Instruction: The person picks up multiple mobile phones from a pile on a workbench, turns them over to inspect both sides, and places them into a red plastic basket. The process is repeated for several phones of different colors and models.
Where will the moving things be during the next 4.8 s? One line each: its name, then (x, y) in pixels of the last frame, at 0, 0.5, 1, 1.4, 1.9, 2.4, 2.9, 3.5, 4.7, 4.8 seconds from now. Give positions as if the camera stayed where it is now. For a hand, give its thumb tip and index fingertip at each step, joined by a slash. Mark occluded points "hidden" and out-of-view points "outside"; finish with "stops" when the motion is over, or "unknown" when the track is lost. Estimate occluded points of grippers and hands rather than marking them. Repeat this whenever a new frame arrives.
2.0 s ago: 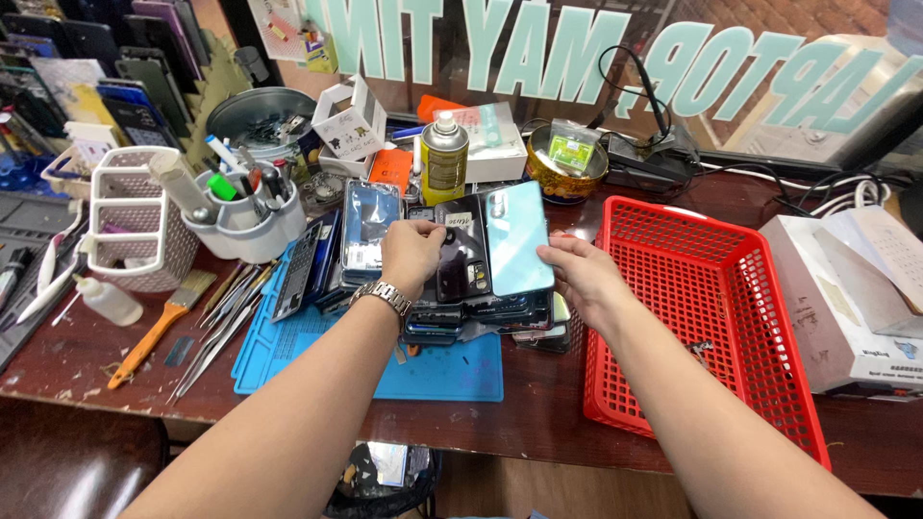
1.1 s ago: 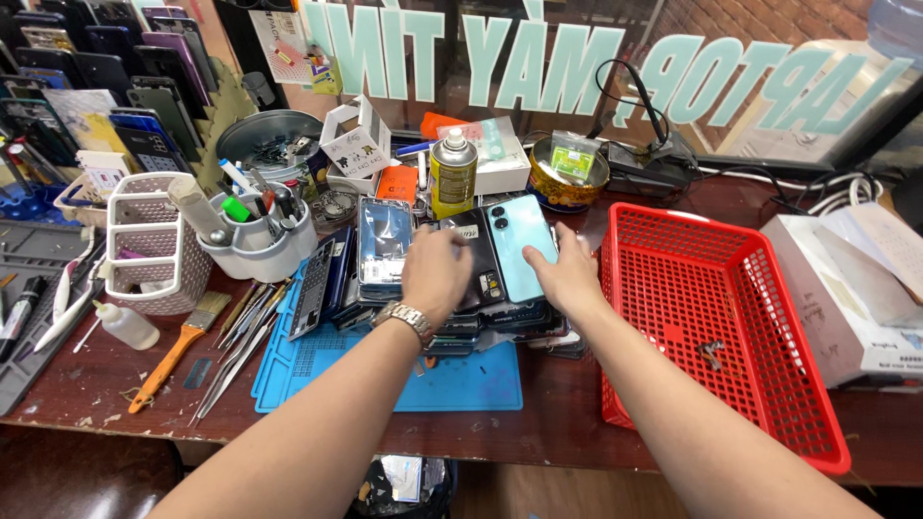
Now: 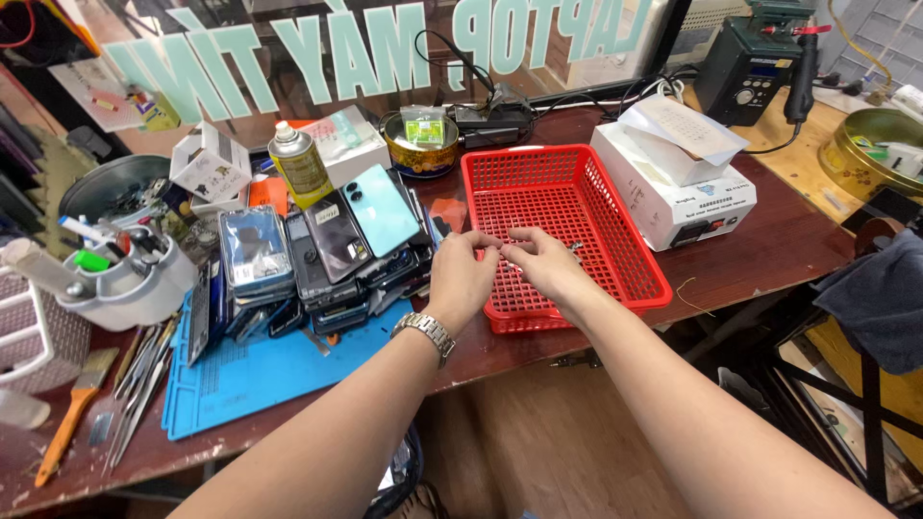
light turquoise phone: (381, 211) (378, 203) (377, 201) (385, 171) (454, 164) (472, 159) (461, 172) (537, 159) (515, 153) (520, 147)
left hand: (493, 248)/(492, 246) (396, 223)/(376, 213) (351, 187)/(346, 206) (318, 127)/(383, 141) (433, 140)/(462, 170) (457, 151)/(474, 154) (435, 179)/(427, 168) (522, 184)/(523, 181) (517, 159)/(502, 150) (500, 149)/(492, 142)
right hand: (506, 248)/(511, 236) (460, 239)/(460, 247) (383, 205)/(386, 191) (369, 179)/(391, 151) (447, 178)/(447, 163) (474, 161)/(454, 162) (477, 183)/(473, 182) (575, 154)/(563, 144) (524, 148)/(528, 148) (501, 143)/(501, 146)

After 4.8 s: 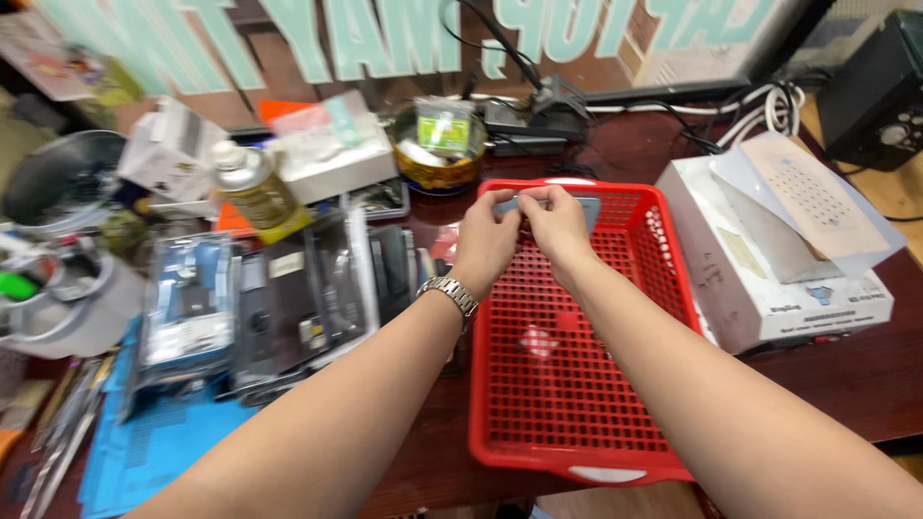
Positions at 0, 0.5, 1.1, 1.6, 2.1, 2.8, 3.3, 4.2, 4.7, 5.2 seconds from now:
dark purple phone with white sticker: (296, 298) (296, 298) (273, 280) (394, 230) (363, 264) (357, 245) (383, 255) (558, 236) (551, 227) (548, 215)
black phone in clear plastic wrap: (340, 274) (340, 274) (340, 274) (340, 274) (319, 270) (329, 252) (356, 247) (559, 214) (546, 208) (543, 195)
left hand: (517, 212)/(509, 193) (243, 260)/(246, 253) (238, 274)/(254, 261) (253, 263)/(262, 263) (298, 274)/(291, 277) (314, 251)/(320, 245) (344, 286)/(363, 241) (531, 227)/(499, 205) (546, 225)/(510, 230) (527, 201)/(530, 203)
right hand: (521, 198)/(522, 197) (323, 252)/(322, 258) (283, 274)/(285, 261) (401, 207)/(384, 215) (358, 241)/(348, 255) (343, 234)/(333, 241) (389, 228)/(447, 160) (600, 230)/(604, 218) (588, 218)/(614, 194) (576, 202)/(610, 182)

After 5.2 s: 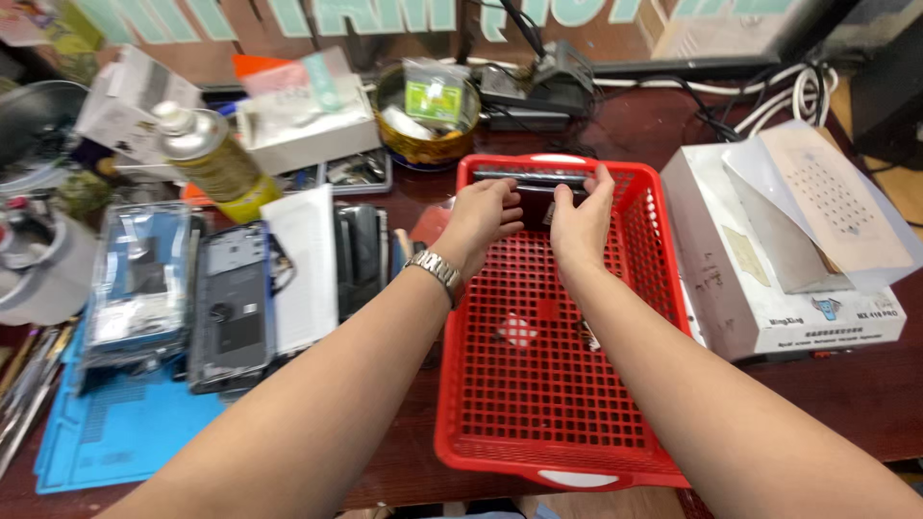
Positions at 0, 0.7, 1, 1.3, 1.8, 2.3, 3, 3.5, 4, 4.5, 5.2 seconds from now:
glossy blue phone housing: (234, 303) (234, 303) (231, 275) (254, 281) (212, 247) (254, 223) (313, 263) stops
small black phone component: (280, 268) (280, 268) (276, 260) (294, 239) (329, 201) hidden hidden (474, 241) (592, 241) (608, 233) (592, 239)
left hand: (509, 187)/(515, 188) (258, 313)/(188, 255) (254, 319)/(202, 260) (262, 294)/(200, 232) (116, 236)/(178, 233) (179, 187)/(238, 183) (154, 215)/(191, 185) (380, 184)/(429, 182) (588, 227)/(586, 228) (595, 232)/(592, 234) (592, 221)/(599, 225)
right hand: (562, 191)/(602, 169) (236, 293)/(265, 268) (248, 292)/(267, 268) (252, 264)/(271, 249) (315, 197)/(306, 191) (234, 215)/(245, 235) (294, 252)/(324, 251) (483, 243)/(477, 241) (612, 246)/(607, 233) (632, 233)/(629, 218) (606, 228)/(595, 221)

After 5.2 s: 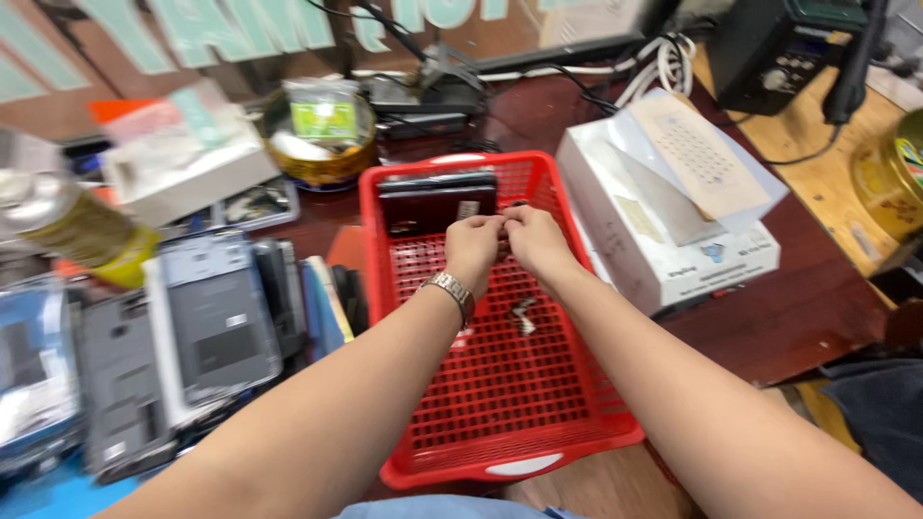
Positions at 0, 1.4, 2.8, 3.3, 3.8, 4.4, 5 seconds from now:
glossy blue phone housing: (219, 317) (162, 299) (454, 223) (437, 223) (447, 208) stops
pale blue phone housing marked A58: (32, 360) (32, 360) (32, 360) (32, 360) (26, 349) outside (33, 298)
left hand: (501, 218)/(508, 220) (82, 336)/(131, 306) (439, 237)/(382, 214) (337, 205)/(344, 197) outside outside outside
right hand: (512, 223)/(503, 217) (115, 284)/(125, 250) (497, 215)/(507, 199) (459, 198)/(488, 169) (85, 358)/(84, 345) outside (73, 298)/(88, 283)

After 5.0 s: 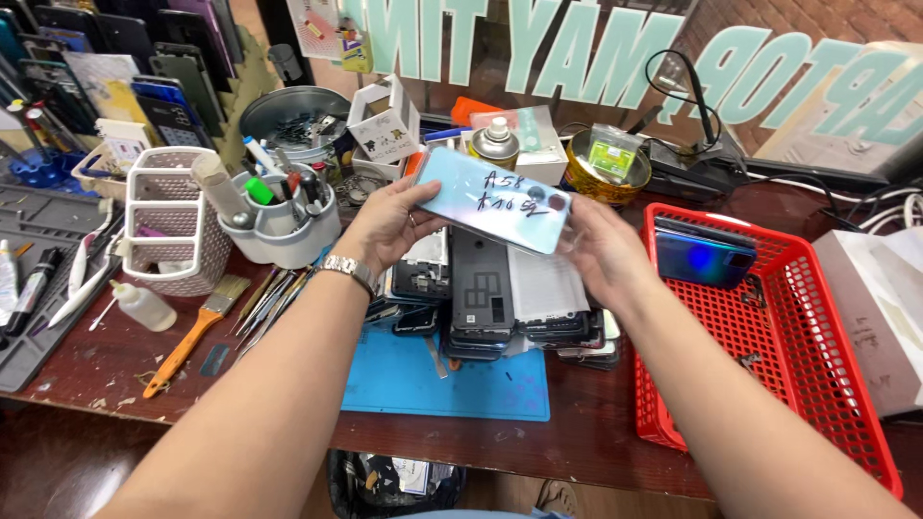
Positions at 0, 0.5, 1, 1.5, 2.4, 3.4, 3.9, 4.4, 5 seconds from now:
pale blue phone housing marked A58: (490, 199) (508, 201) (679, 250) (732, 282) (711, 276) (703, 262) stops
black phone frame with silver plate: (423, 259) (423, 259) (423, 259) (423, 259) (423, 259) (423, 259) (417, 245) (411, 226) (447, 248)
left hand: (433, 184)/(438, 179) (453, 194)/(459, 186) (614, 209)/(618, 199) (718, 279)/(687, 237) (715, 280)/(675, 254) (471, 220)/(466, 221) (389, 236)/(387, 238) (394, 229)/(396, 224) (431, 226)/(440, 222)
right hand: (569, 205)/(563, 200) (579, 211)/(577, 201) (760, 265)/(756, 252) (797, 294)/(798, 285) (769, 278)/(768, 279) (552, 244)/(542, 239) (426, 308)/(422, 248) (437, 243)/(453, 220) (501, 196)/(491, 198)

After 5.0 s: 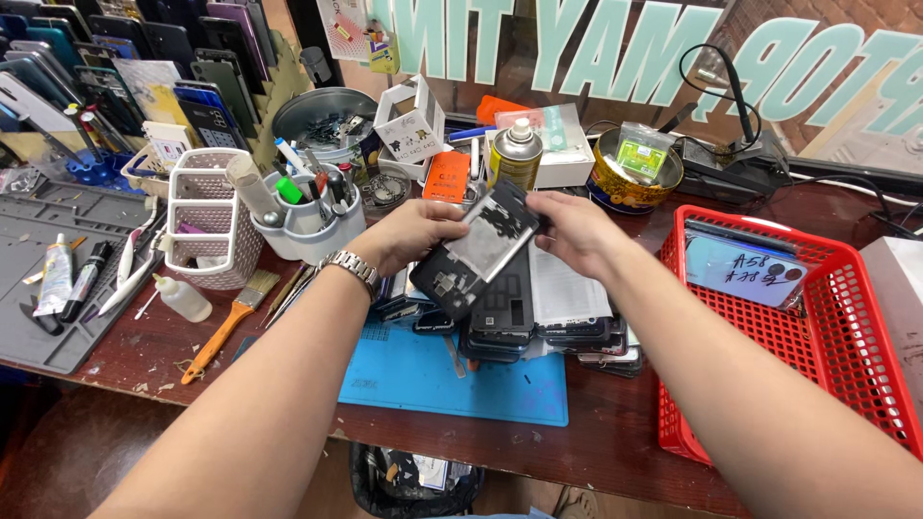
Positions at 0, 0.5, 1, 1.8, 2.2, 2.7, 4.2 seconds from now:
black phone frame with silver plate: (477, 249) (503, 204) (528, 206) (785, 291) (780, 283) (754, 280) (754, 280)
phone part in white sleeve: (565, 284) (565, 284) (565, 284) (565, 284) (565, 284) (565, 284) (560, 260)
left hand: (463, 227)/(471, 223) (456, 199)/(462, 180) (481, 183)/(493, 158) (761, 290)/(724, 247) (768, 296)/(728, 242) (765, 257)/(757, 220) (575, 238)/(586, 251)
right hand: (533, 199)/(523, 200) (593, 227)/(584, 206) (615, 253)/(604, 230) (852, 309)/(860, 303) (812, 304)/(831, 287) (789, 256)/(824, 240) (625, 216)/(611, 217)

